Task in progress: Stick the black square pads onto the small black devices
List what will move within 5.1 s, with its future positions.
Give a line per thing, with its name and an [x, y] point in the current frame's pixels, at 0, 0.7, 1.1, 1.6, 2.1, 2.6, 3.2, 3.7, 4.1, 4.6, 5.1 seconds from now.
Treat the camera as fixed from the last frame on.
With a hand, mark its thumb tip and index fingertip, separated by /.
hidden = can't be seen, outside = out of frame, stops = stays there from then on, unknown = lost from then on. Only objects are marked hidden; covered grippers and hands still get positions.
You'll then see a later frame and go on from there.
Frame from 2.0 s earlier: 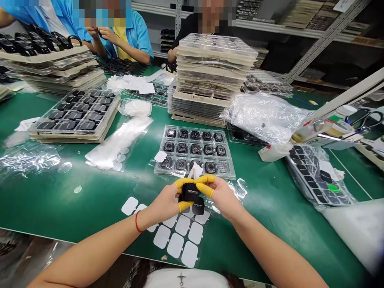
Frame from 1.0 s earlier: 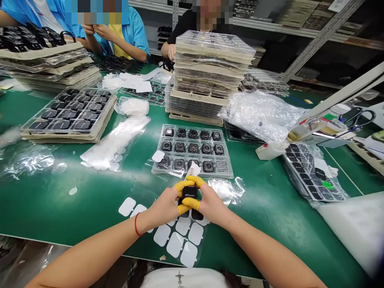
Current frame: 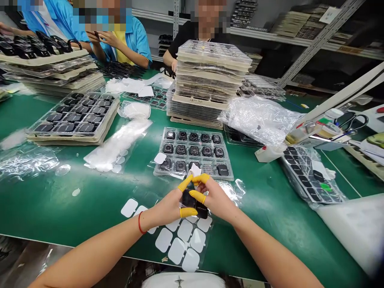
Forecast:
small black device: [189, 198] [185, 194] [186, 193] [186, 192] [183, 184] [183, 183] [189, 192] [190, 193] [209, 167] stops
small black device: [194, 166] [194, 166] [194, 166] [194, 166] [194, 166] [194, 166] [194, 166] [194, 166] [194, 166] [182, 189] [186, 198]
clear sheet of square pads: [183, 238] [187, 233] [188, 232] [186, 235] [183, 223] [182, 231] [180, 235] [180, 236] [181, 227] [183, 238] [183, 245]
small white wiping cloth: [195, 170] [195, 170] [196, 171] [184, 199] hidden hidden hidden hidden [194, 189] stops
black square pad: [202, 211] [202, 203] [200, 201] [199, 197] [197, 193] [197, 189] [189, 192] [190, 193] hidden hidden hidden
left hand: [197, 210]/[196, 178] [194, 202]/[193, 185] [191, 204]/[191, 186] [193, 206]/[195, 192] [190, 194]/[188, 177] [191, 193]/[188, 177] [192, 201]/[193, 182] [192, 203]/[195, 186] [185, 192]/[190, 176] [194, 198]/[192, 176] [192, 210]/[195, 193]
right hand: [193, 194]/[191, 190] [224, 186]/[220, 182] [198, 175]/[197, 174] [187, 195]/[181, 198] [202, 193]/[196, 188] [203, 186]/[199, 186] [194, 188]/[190, 186] [188, 194]/[188, 177] [205, 162]/[203, 162] [194, 194]/[183, 194] [213, 187]/[209, 185]

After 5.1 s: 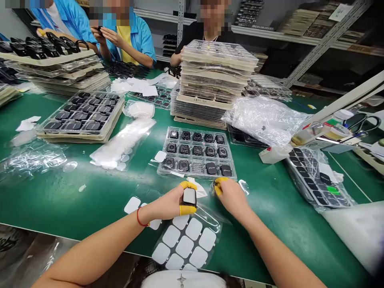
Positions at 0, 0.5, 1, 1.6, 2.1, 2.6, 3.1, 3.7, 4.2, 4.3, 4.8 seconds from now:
small black device: [190, 197] [190, 191] [189, 192] [187, 184] [186, 182] [191, 191] [190, 190] [197, 165] stops
small black device: [184, 166] [184, 166] [184, 166] [184, 166] [184, 166] [184, 166] [184, 166] [184, 166] [192, 168] [184, 182] [188, 198]
clear sheet of square pads: [186, 242] [182, 238] [185, 236] [193, 228] [190, 228] [192, 232] [192, 232] [190, 231] [180, 226] [182, 227] [186, 236]
small white wiping cloth: [198, 188] [188, 195] [195, 183] [194, 172] stops
left hand: [196, 209]/[198, 192] [195, 205]/[200, 191] [195, 201]/[198, 186] [196, 191]/[191, 174] [195, 191]/[192, 175] [197, 199]/[198, 181] [197, 199]/[198, 182] [192, 190]/[194, 183] [187, 178]/[185, 172] [192, 187]/[191, 174] [194, 210]/[195, 174]
right hand: [216, 186]/[212, 184] [195, 193]/[192, 196] [194, 189]/[191, 192] [195, 190]/[192, 188] [199, 186]/[197, 185] [197, 187]/[194, 185] [197, 186]/[195, 185] [201, 162]/[196, 161] [190, 172]/[184, 169] [192, 183]/[183, 182] [192, 193]/[185, 190]

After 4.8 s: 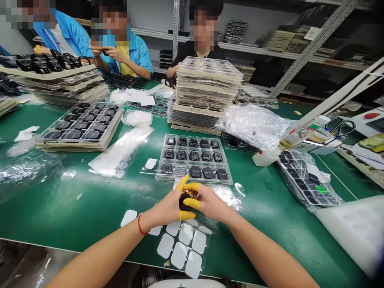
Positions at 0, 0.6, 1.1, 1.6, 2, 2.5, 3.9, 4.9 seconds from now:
small black device: [186, 202] [189, 202] [186, 195] [187, 198] [171, 175] [174, 181] [174, 177] [189, 197]
clear sheet of square pads: [185, 240] [181, 239] [184, 233] [186, 237] [188, 214] [194, 200] [193, 201] [193, 224]
small white wiping cloth: [178, 183] [178, 183] [193, 184] [190, 182] [196, 177] hidden [190, 180] [190, 180]
black square pad: hidden hidden hidden hidden hidden hidden [205, 181] [190, 196]
left hand: [193, 213]/[192, 179] [193, 217]/[199, 196] [192, 207]/[195, 191] [193, 207]/[194, 194] [179, 178]/[177, 168] [184, 186]/[176, 170] [181, 180]/[179, 170] [195, 205]/[196, 188]
right hand: [189, 197]/[183, 194] [207, 191]/[202, 186] [193, 193]/[191, 193] [191, 189]/[188, 189] [205, 195]/[197, 189] [202, 205]/[197, 181] [211, 181]/[205, 180] [194, 190]/[192, 189]

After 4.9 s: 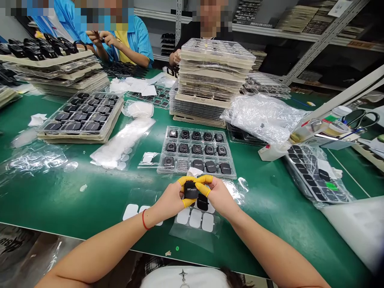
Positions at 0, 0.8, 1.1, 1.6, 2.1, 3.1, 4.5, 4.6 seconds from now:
small black device: [191, 190] [183, 164] stops
small black device: [169, 162] [169, 162] [172, 158] [187, 190] [189, 194] [185, 182] [189, 190] [189, 191]
clear sheet of square pads: [194, 218] [178, 215] [174, 213] [195, 224] [193, 233] [195, 208] [194, 214] [194, 214]
black square pad: [202, 203] [185, 197] [179, 192] [200, 205] [202, 214] [201, 193] [190, 191] [190, 191]
left hand: [197, 199]/[198, 182] [180, 178]/[176, 168] [173, 171]/[174, 172] [196, 199]/[195, 173] [196, 205]/[196, 188] [193, 193]/[190, 175] [194, 200]/[196, 179] [194, 200]/[195, 179]
right hand: [196, 184]/[194, 183] [184, 156]/[182, 157] [169, 166]/[171, 161] [195, 187]/[192, 186] [213, 184]/[209, 181] [199, 182]/[197, 175] [194, 185]/[192, 185] [194, 185]/[191, 184]

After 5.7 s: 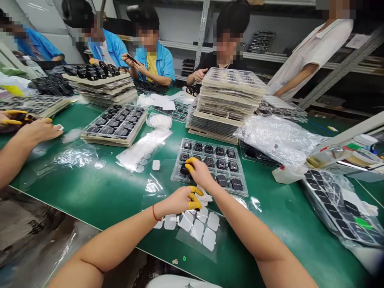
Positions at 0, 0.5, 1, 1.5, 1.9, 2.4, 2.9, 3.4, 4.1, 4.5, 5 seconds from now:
small black device: [185, 157] [186, 158] [200, 196] [205, 213] [197, 201] [200, 194] [193, 184] [203, 200] [202, 198] [202, 166] [185, 159]
clear sheet of square pads: [199, 226] [198, 212] [205, 228] [203, 250] [203, 235] [205, 222] [205, 219] [203, 230] [203, 229] [200, 219] [201, 213]
small white wiping cloth: [205, 196] [205, 196] [202, 192] [199, 189] [207, 194] [211, 190] hidden hidden hidden [212, 196] [212, 196]
left hand: [202, 206]/[203, 197] [194, 182]/[194, 179] [207, 205]/[206, 180] [209, 229]/[214, 210] [204, 212]/[209, 194] [205, 204]/[204, 187] [203, 191]/[198, 181] [206, 210]/[208, 192] [206, 209]/[209, 192] [203, 201]/[200, 182] [199, 190]/[199, 183]
right hand: [189, 165]/[186, 164] [187, 163]/[188, 160] [200, 192]/[199, 189] [207, 201]/[203, 197] [203, 201]/[199, 204] [210, 189]/[208, 185] [206, 199]/[203, 201] [208, 196]/[206, 196] [208, 198]/[206, 194] [200, 163]/[198, 159] [195, 162]/[196, 158]

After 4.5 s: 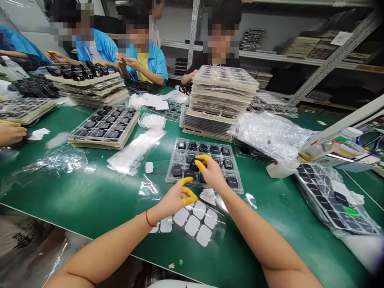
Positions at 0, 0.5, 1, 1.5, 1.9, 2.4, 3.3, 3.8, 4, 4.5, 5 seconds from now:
small black device: [196, 166] [179, 159] stops
small black device: [190, 158] [191, 160] [197, 203] [198, 203] [195, 196] [185, 181] [190, 193] [183, 179] [184, 178] [195, 195] [198, 200]
clear sheet of square pads: [196, 220] [196, 214] [198, 238] [200, 241] [199, 231] [197, 213] [204, 218] [199, 203] [198, 205] [201, 224] [200, 230]
small white wiping cloth: [208, 196] [208, 196] [206, 195] [205, 193] [198, 190] [205, 172] stops
black square pad: hidden hidden hidden hidden hidden hidden [217, 211] [215, 192] [213, 194] [206, 200] [199, 201]
left hand: [198, 201]/[195, 182] [193, 190]/[194, 183] [204, 212]/[205, 186] [203, 216]/[204, 198] [202, 212]/[203, 194] [192, 187]/[189, 174] [195, 203]/[194, 182] [190, 186]/[189, 170] [190, 183]/[190, 172] [201, 204]/[201, 186] [203, 208]/[206, 192]
right hand: [194, 162]/[192, 159] [190, 162]/[190, 158] [200, 199]/[196, 198] [211, 199]/[207, 196] [198, 200]/[195, 202] [205, 201]/[200, 196] [210, 202]/[205, 203] [220, 188]/[214, 185] [219, 190]/[213, 189] [211, 190]/[209, 190] [203, 194]/[200, 193]

